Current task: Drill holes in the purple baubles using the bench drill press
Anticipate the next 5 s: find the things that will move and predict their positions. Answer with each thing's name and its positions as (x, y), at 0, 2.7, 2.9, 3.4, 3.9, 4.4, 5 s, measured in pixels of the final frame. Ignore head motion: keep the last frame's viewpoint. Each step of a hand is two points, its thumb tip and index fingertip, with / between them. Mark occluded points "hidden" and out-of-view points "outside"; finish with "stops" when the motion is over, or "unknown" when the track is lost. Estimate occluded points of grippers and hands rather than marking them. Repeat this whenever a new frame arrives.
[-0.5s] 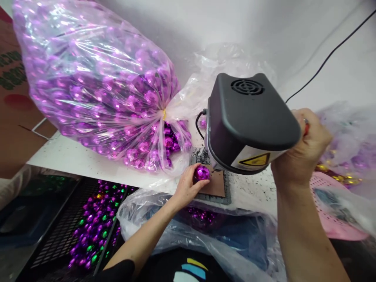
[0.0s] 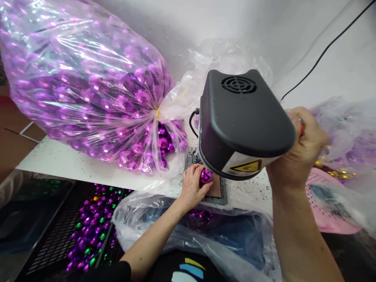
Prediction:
shiny purple bauble: hidden hidden (167, 143) (188, 175) (205, 178) stops
drill press lever with red grip: (302, 128) hidden (301, 131) (302, 130) (303, 130) (289, 168) (276, 205)
left hand: (209, 180)/(207, 167) (168, 148)/(170, 138) (171, 149)/(167, 136) (187, 170)/(189, 165) (211, 182)/(207, 170) (213, 180)/(210, 171) (215, 183)/(208, 175)
right hand: (290, 109)/(271, 133) (280, 116)/(270, 128) (279, 115)/(268, 126) (287, 109)/(271, 129) (293, 108)/(271, 130) (277, 111)/(268, 130) (254, 189)/(251, 187)

